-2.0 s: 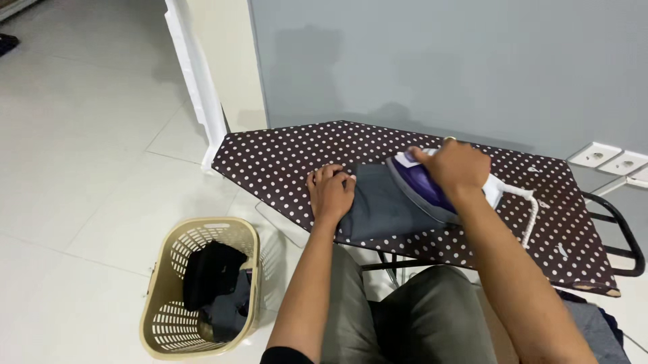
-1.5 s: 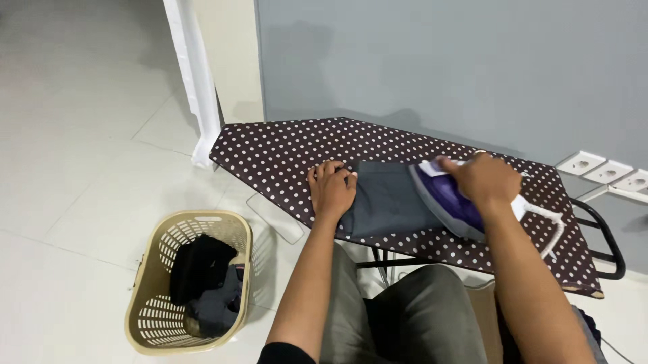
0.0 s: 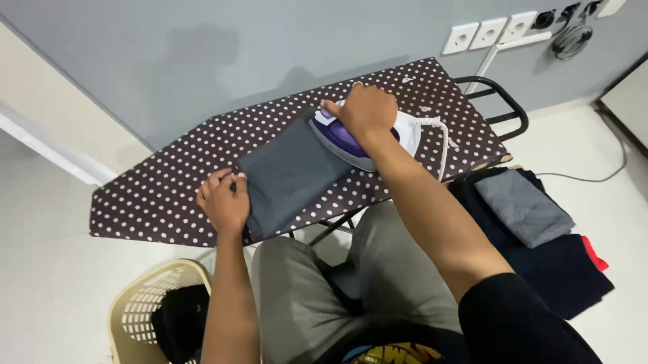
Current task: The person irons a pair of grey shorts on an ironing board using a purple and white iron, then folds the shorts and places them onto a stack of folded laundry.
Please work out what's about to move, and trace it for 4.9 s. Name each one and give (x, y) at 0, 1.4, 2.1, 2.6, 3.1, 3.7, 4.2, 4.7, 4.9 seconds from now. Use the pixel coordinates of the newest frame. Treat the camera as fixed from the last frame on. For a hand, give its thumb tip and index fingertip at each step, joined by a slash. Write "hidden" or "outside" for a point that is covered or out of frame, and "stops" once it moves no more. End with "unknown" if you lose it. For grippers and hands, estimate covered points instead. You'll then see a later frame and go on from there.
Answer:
purple and white iron: (364, 138) (328, 161) (312, 170) (286, 195) (342, 158) (309, 159) (351, 148) (329, 148) (342, 143)
left hand: (242, 176)/(238, 184) (244, 174)/(246, 185) (220, 178)/(221, 177) (203, 180)/(219, 179) (254, 177)/(246, 178) (254, 180)/(245, 179) (254, 181)/(256, 162) (262, 181)/(251, 166) (263, 181)/(251, 165)
right hand: (324, 106)/(359, 105) (280, 148)/(317, 129) (260, 159)/(300, 138) (245, 214)/(264, 177) (299, 153)/(330, 125) (261, 148)/(294, 123) (301, 131)/(350, 124) (280, 139)/(319, 117) (294, 130)/(335, 115)

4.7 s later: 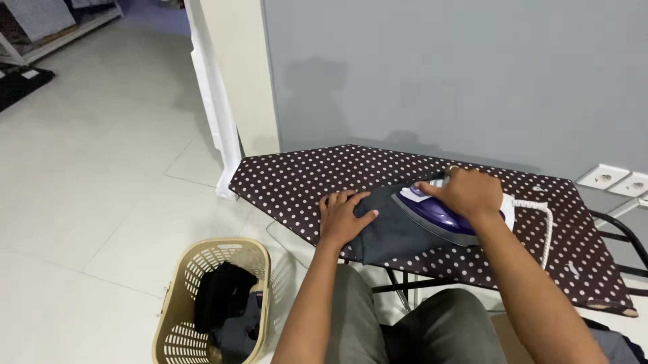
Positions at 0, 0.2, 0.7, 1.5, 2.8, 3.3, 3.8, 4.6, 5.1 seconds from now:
purple and white iron: (451, 213) (464, 215) (534, 237) (539, 192) stops
dark grey folded shorts: (405, 224) (405, 224) (405, 224) (405, 224) (417, 233) (434, 257) (487, 292) outside outside
left hand: (376, 213)/(369, 196) (377, 213)/(369, 195) (377, 213)/(369, 195) (377, 214)/(369, 197) (378, 241)/(339, 233) (375, 245)/(359, 247) (421, 271)/(383, 251) outside (616, 317)/(578, 291)
right hand: (414, 186)/(452, 184) (429, 185)/(468, 188) (507, 192)/(545, 211) (582, 202)/(568, 197) (460, 220)/(477, 228) (464, 253)/(473, 253) (520, 299)/(525, 276) outside outside

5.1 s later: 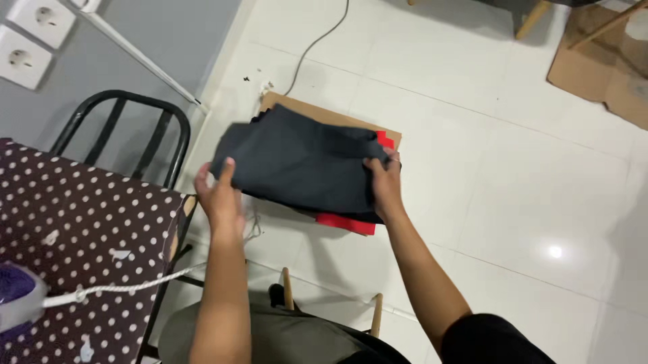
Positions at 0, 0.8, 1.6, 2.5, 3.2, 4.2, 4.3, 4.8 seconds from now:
left hand: (229, 156)/(206, 164) (279, 294)/(277, 279) outside outside outside unknown
right hand: (367, 160)/(380, 149) (293, 250)/(293, 250) outside outside outside unknown

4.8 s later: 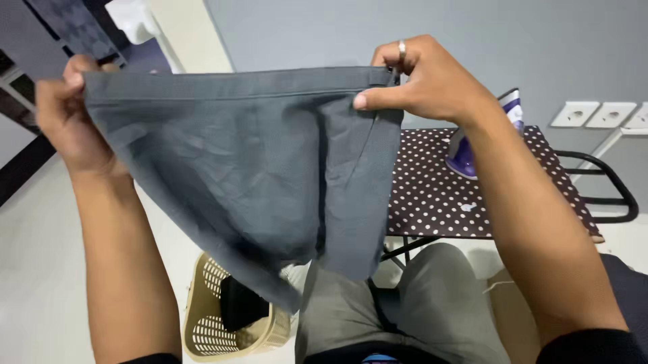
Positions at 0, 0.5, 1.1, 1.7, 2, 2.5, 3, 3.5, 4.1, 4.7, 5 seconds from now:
grey shorts with buttoned waistband: (263, 172) (283, 182) (330, 215) (357, 203) (343, 154) (368, 174) (373, 177) (378, 172) (413, 196) (327, 199) (337, 148)
left hand: (75, 81)/(87, 97) (189, 72)/(150, 87) (314, 152)/(298, 180) (305, 134)/(285, 144) (279, 47)/(250, 68) (258, 73)/(269, 68) (298, 86)/(265, 90) (278, 96)/(293, 113) (408, 114)/(384, 67) (223, 114)/(213, 114) (176, 53)/(180, 73)
right hand: (355, 103)/(382, 96) (401, 105)/(393, 107) (338, 137)/(341, 153) (430, 138)/(441, 135) (460, 80)/(478, 69) (490, 38)/(501, 32) (466, 66)/(499, 61) (435, 51)/(465, 56) (383, 72)/(413, 78) (406, 152)/(404, 137) (458, 61)/(479, 64)

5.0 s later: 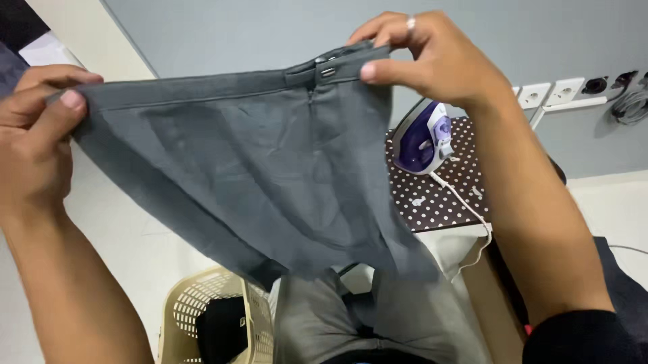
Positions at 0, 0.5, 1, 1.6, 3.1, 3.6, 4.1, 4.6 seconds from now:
grey shorts with buttoned waistband: (268, 167) (274, 205) (312, 201) (287, 217) (401, 98) (332, 229) (328, 246) (318, 210)
left hand: (79, 95)/(89, 114) (89, 101)/(94, 107) (171, 140)/(187, 127) (139, 112)/(135, 119) (199, 29)/(200, 30) (217, 195)/(221, 195) (223, 214)/(217, 205) (198, 183)/(189, 181)
right hand: (361, 71)/(381, 72) (358, 95)/(373, 96) (352, 106)/(357, 110) (378, 127)/(408, 131) (354, 66)/(358, 63) (244, 319)/(225, 296) (339, 178)/(342, 168) (370, 117)/(371, 114)

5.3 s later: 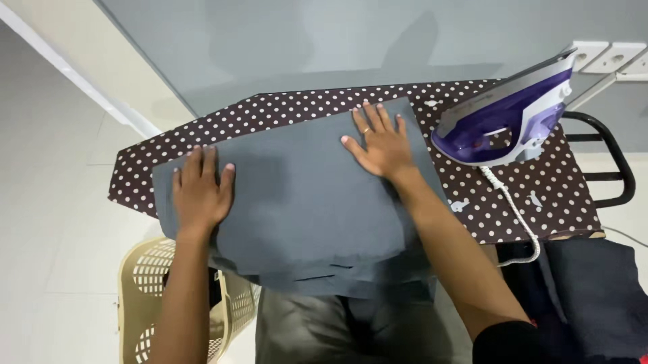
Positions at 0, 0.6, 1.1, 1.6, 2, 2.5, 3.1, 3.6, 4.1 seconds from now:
purple and white iron: (506, 116) (506, 116) (428, 108) (221, 213) (172, 213) (325, 162) (253, 157) (394, 122) (345, 127)
left hand: (231, 164)/(213, 152) (203, 198)/(188, 184) (208, 194)/(195, 178) (159, 184)/(153, 180) (151, 174)/(153, 178) (140, 175)/(121, 187) (144, 167)/(116, 181) (149, 163)/(120, 175) (152, 164)/(129, 176)
right hand: (343, 137)/(355, 112) (503, 162)/(543, 153) (449, 101)/(465, 84) (219, 192)/(238, 154) (177, 192)/(192, 158) (319, 149)/(345, 109) (200, 146)/(240, 145) (362, 90)/(389, 92) (317, 109)/(337, 105)

